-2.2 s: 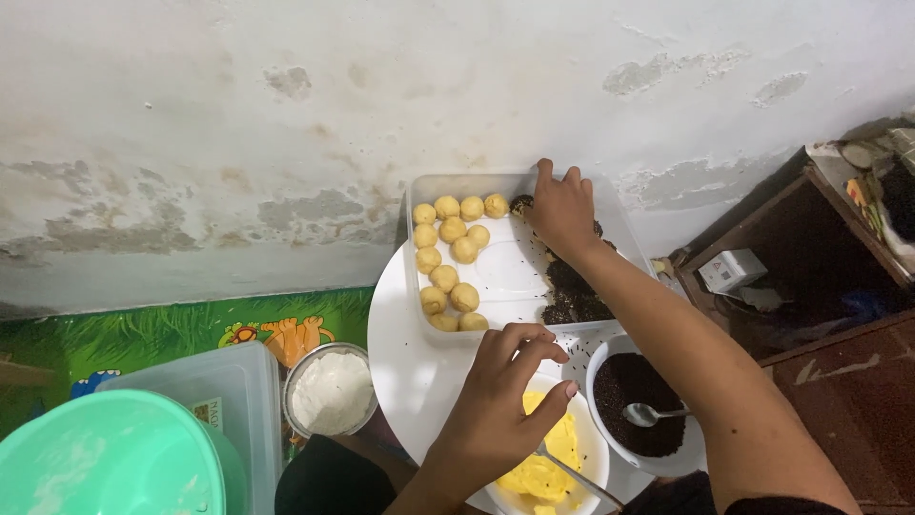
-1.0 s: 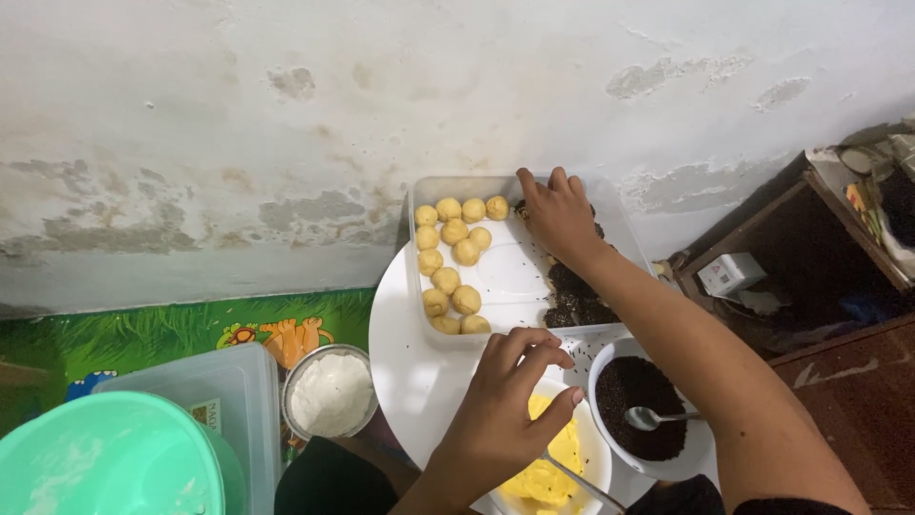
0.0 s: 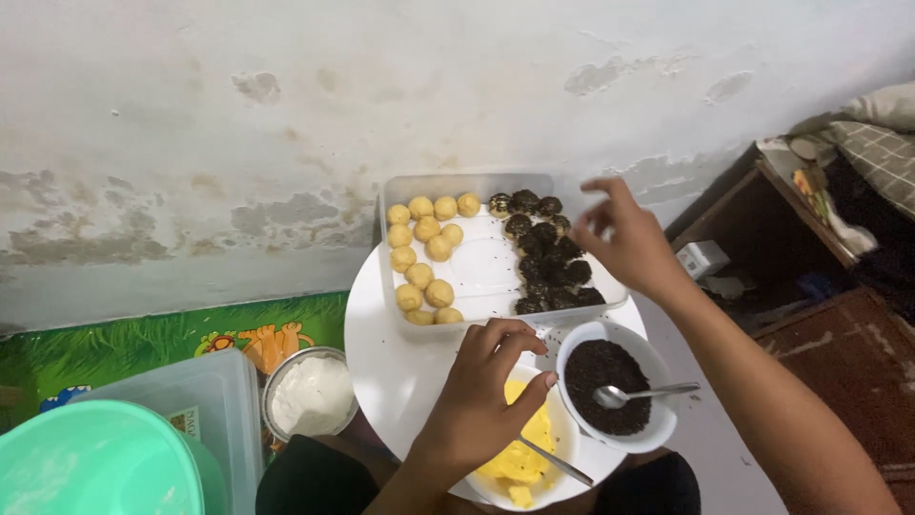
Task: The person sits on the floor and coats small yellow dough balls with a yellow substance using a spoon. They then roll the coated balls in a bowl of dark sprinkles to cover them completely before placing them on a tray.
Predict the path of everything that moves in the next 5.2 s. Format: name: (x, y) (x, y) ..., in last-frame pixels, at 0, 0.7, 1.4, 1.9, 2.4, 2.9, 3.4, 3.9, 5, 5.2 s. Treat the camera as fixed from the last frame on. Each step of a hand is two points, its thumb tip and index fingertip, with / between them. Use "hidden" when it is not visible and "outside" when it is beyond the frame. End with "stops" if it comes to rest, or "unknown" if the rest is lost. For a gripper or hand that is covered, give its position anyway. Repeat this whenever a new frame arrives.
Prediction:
left hand: (550, 377)/(542, 355) (623, 385)/(613, 359) (628, 361)/(622, 332) (606, 346)/(616, 332) (636, 367)/(634, 363) (649, 380)/(641, 371) (653, 385)/(646, 372) (640, 378)/(637, 363) (616, 360)/(615, 359) (613, 354)/(612, 354)
right hand: (571, 232)/(583, 192) (661, 379)/(645, 344) (661, 387)/(647, 360) (664, 375)/(651, 363) (675, 378)/(658, 353) (657, 378)/(647, 367) (656, 385)/(653, 374) (656, 385)/(654, 374) (642, 386)/(639, 368) (636, 384)/(637, 381)

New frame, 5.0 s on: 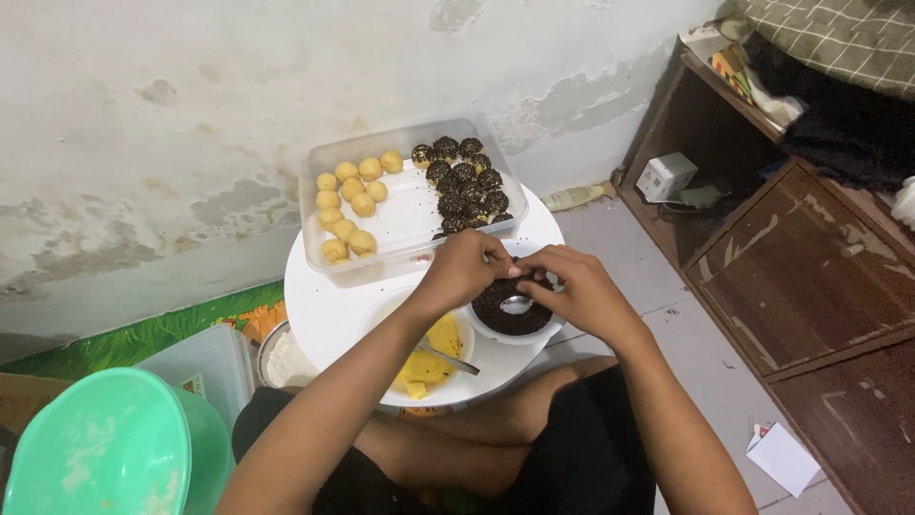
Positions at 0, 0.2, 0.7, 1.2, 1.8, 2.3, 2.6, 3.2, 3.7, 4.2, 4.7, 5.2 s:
yellow dough ball: (376, 190) (376, 190) (376, 190) (386, 181) (398, 169) (382, 238) (353, 257) (337, 262) (345, 260) (342, 261) (344, 263) (334, 269)
metal spoon with yellow smears: (445, 356) (445, 356) (445, 356) (445, 356) (445, 356) (429, 349) (407, 342) (394, 370) (405, 342) (445, 340) (430, 358) (419, 343)
left hand: (512, 273)/(513, 273) (507, 268)/(507, 269) (514, 286)/(493, 289) (387, 201)/(392, 185) (407, 191)/(400, 165) (408, 266)/(414, 226) (398, 277)/(401, 243) stops
right hand: (519, 288)/(514, 272) (521, 289)/(522, 286) (542, 287)/(521, 275) (514, 278)/(509, 257) (476, 347)/(477, 332) (450, 379)/(447, 365) (404, 374)/(404, 360) (410, 400)/(403, 384) (406, 361)/(413, 355) (461, 339)/(456, 341) (438, 365)/(437, 361) (427, 361)/(420, 346)

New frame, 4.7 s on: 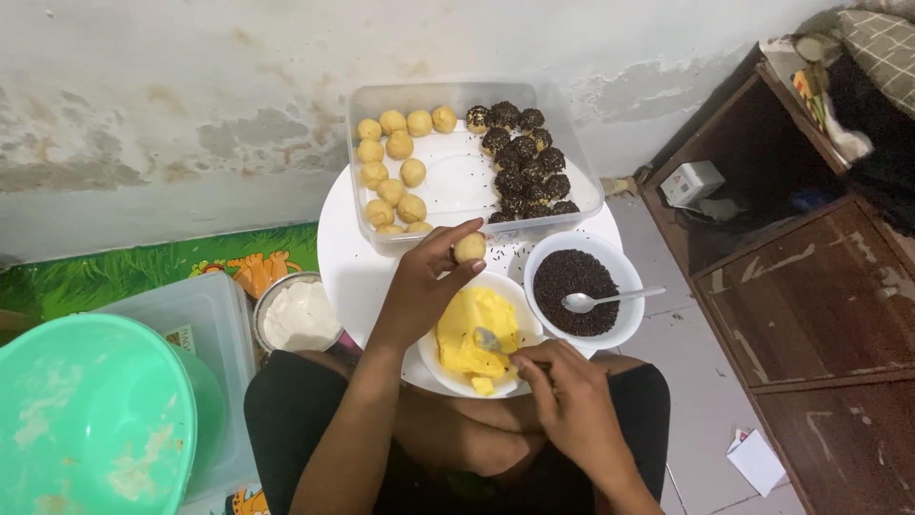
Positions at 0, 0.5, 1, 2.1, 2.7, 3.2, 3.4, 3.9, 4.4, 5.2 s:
yellow dough ball: (469, 249) (461, 254) (459, 256) (464, 256) (472, 259) (470, 258) (475, 265) (483, 276) (487, 282) (491, 276)
metal spoon with yellow smears: (508, 355) (499, 339) (501, 355) (543, 328) (537, 343) (554, 327) (586, 307) (572, 289) (560, 295) (566, 285)
left hand: (482, 259)/(484, 221) (480, 262)/(483, 221) (480, 264)/(480, 223) (465, 257)/(479, 232) (476, 261)/(486, 238) (477, 261)/(483, 237) (481, 272)/(486, 242) (487, 292)/(489, 250) (491, 297)/(496, 253) (483, 286)/(501, 257)
right hand: (520, 365)/(515, 358) (509, 359)/(500, 341) (515, 380)/(499, 362) (571, 334)/(560, 336) (553, 356)/(548, 354) (607, 323)/(586, 325) (646, 311)/(620, 311) (613, 309)/(604, 304) (605, 305)/(592, 303) (605, 301)/(592, 299)

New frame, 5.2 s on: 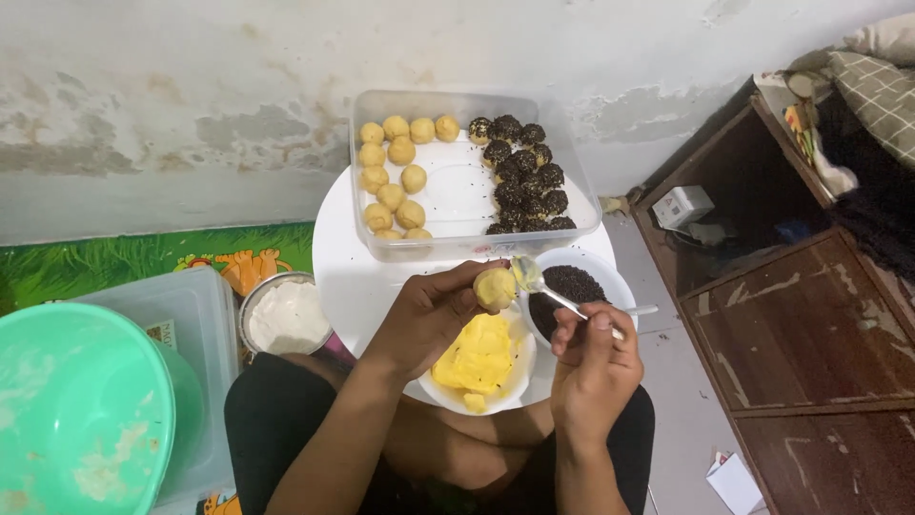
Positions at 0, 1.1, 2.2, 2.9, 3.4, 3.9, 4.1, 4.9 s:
yellow dough ball: (495, 288) (502, 284) (498, 283) (501, 286) (494, 277) (485, 272) (491, 273) (476, 266)
left hand: (482, 296)/(500, 268) (496, 298)/(495, 268) (493, 303)/(484, 268) (485, 295)/(498, 271) (475, 288)/(487, 264) (474, 287)/(471, 269) (481, 292)/(477, 270) (472, 285)/(456, 269)
right hand: (600, 318)/(587, 316) (593, 321)/(578, 317) (604, 306)/(587, 301) (592, 308)/(579, 307) (580, 316)/(570, 310) (589, 323)/(575, 316) (600, 313)/(589, 306) (592, 324)/(578, 317)

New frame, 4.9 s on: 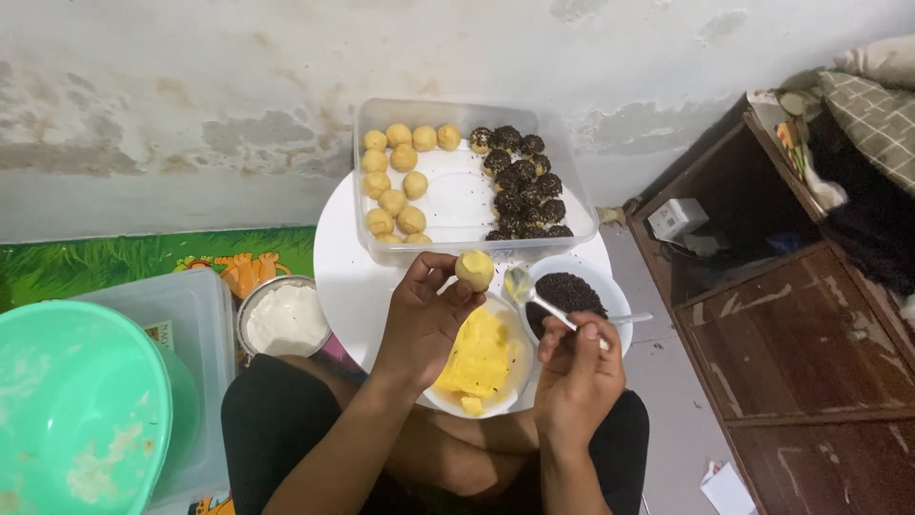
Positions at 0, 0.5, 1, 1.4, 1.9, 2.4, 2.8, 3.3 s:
yellow dough ball: (475, 269) (483, 273) (492, 279) (483, 279) (488, 283) (492, 280) (497, 282) (488, 274)
left hand: (470, 288)/(455, 272) (479, 288)/(461, 269) (498, 298)/(470, 274) (490, 305)/(464, 271) (483, 307)/(472, 274) (479, 293)/(483, 261) (492, 299)/(487, 267) (484, 295)/(471, 264)
right hand: (587, 328)/(574, 321) (594, 324)/(582, 319) (606, 318)/(590, 313) (590, 320)/(571, 319) (584, 319)/(567, 315) (591, 318)/(576, 315) (594, 319)/(575, 318) (588, 328)/(570, 326)

